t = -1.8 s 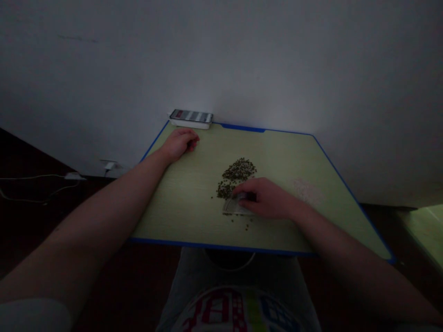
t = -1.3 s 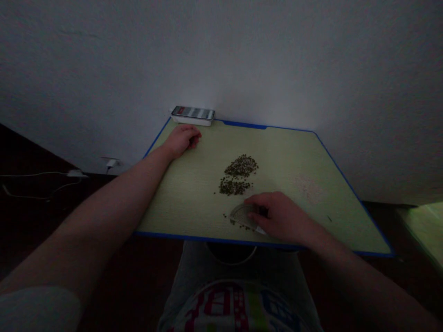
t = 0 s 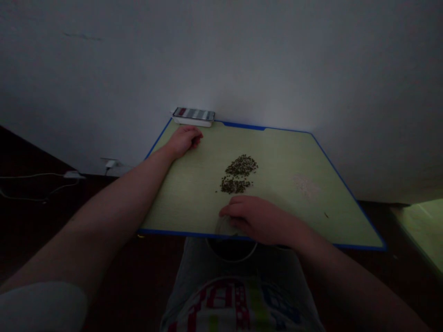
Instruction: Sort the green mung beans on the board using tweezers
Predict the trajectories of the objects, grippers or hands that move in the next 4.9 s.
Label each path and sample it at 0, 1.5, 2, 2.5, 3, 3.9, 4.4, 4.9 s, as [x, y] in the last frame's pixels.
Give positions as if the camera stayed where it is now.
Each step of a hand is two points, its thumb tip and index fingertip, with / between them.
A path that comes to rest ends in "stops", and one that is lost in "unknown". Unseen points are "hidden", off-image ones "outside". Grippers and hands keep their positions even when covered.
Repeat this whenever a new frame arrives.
clear plastic protractor: [228, 227] [198, 189] [208, 184] [208, 182] [202, 187] [223, 214] [236, 225] [242, 227]
right hand: [233, 218]/[220, 218] [207, 184]/[195, 182] [216, 179]/[205, 177] [217, 178]/[206, 176] [210, 182]/[200, 179] [230, 204]/[216, 206] [248, 221]/[233, 219] [253, 222]/[238, 218]

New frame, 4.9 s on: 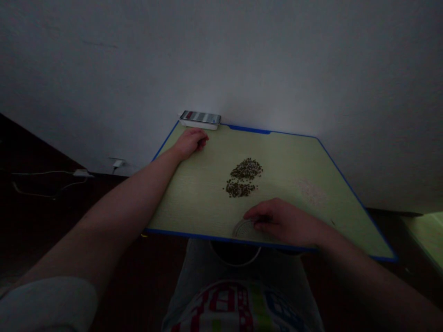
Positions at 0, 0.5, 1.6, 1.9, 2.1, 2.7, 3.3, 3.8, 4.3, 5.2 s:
clear plastic protractor: [246, 231] [240, 221] [287, 202] [286, 205] [283, 206] [285, 206] [282, 208] [281, 209] [283, 192] [251, 199]
left hand: [206, 136]/[207, 139] [205, 137]/[207, 140] [207, 138]/[206, 141] [204, 136]/[204, 139] [206, 136]/[205, 139] [209, 138]/[207, 143] [210, 140]/[208, 144] [207, 145]/[209, 145] stops
right hand: [258, 226]/[243, 221] [253, 217]/[239, 212] [295, 209]/[291, 200] [295, 211]/[290, 202] [293, 212]/[287, 204] [297, 212]/[290, 203] [293, 213]/[286, 203] [289, 220]/[285, 205] [292, 200]/[287, 194] [255, 215]/[246, 204]

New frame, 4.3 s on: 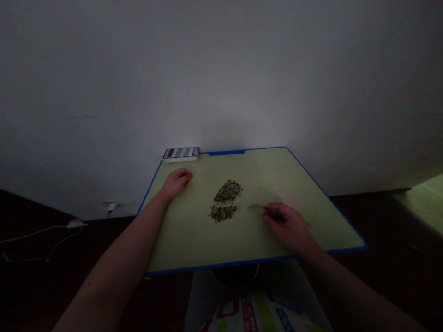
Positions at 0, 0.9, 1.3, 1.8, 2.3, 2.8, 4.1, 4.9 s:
clear plastic protractor: [258, 209] [235, 220] [241, 219] [242, 227] [251, 219] [250, 220] [253, 218] [246, 226]
right hand: [266, 215]/[262, 210] [240, 235]/[232, 226] [250, 233]/[240, 224] [254, 241]/[243, 233] [261, 234]/[248, 225] [262, 233]/[249, 225] [263, 226]/[252, 220] [259, 237]/[246, 232]

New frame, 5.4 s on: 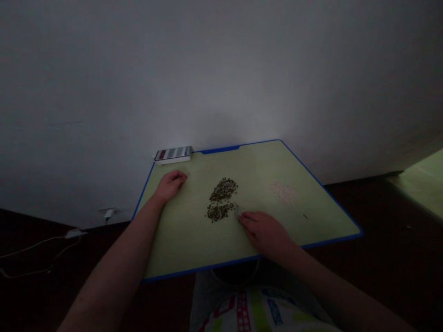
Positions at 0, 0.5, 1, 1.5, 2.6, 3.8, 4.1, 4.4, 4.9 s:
clear plastic protractor: [239, 215] [245, 211] [238, 205] [268, 191] [268, 181] [242, 192] [250, 199] [244, 202] [252, 194]
right hand: [248, 227]/[238, 219] [252, 223]/[242, 214] [242, 216]/[236, 215] [271, 197]/[267, 196] [273, 185]/[268, 185] [250, 188]/[243, 188] [256, 195]/[248, 196] [252, 201]/[245, 200] [259, 194]/[253, 192]

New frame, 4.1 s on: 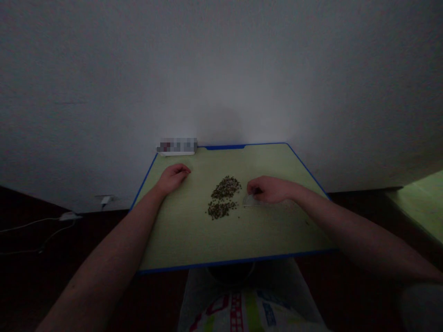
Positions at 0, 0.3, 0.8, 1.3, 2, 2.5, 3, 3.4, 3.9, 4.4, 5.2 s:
clear plastic protractor: [252, 200] [246, 203] [254, 195] [247, 198] [248, 199] [250, 200] [245, 201] [250, 200] [241, 196] [267, 189] [249, 192]
right hand: [259, 197]/[250, 197] [254, 202]/[248, 200] [262, 196]/[256, 193] [256, 200]/[250, 196] [255, 197]/[248, 196] [258, 199]/[251, 196] [254, 204]/[247, 197] [257, 202]/[248, 194] [248, 198]/[240, 189] [273, 194]/[267, 188] [254, 193]/[249, 198]

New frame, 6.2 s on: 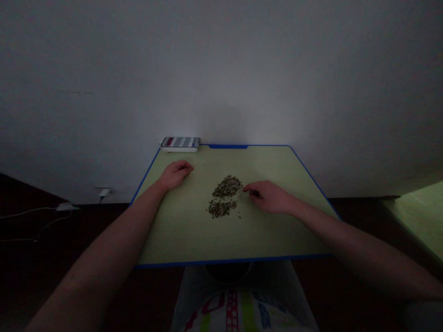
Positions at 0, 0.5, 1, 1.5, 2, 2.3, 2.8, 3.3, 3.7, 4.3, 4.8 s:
clear plastic protractor: [246, 196] [247, 201] [246, 200] [246, 208] [237, 211] [235, 213] [236, 210] [232, 210] [231, 210] [231, 214] [229, 216]
right hand: [254, 197]/[242, 192] [257, 201]/[244, 197] [255, 200]/[242, 195] [255, 212]/[244, 207] [247, 212]/[236, 210] [244, 214]/[232, 211] [246, 212]/[233, 209] [240, 212]/[227, 210] [238, 211]/[227, 211] [240, 216]/[227, 212] [238, 219]/[226, 212]

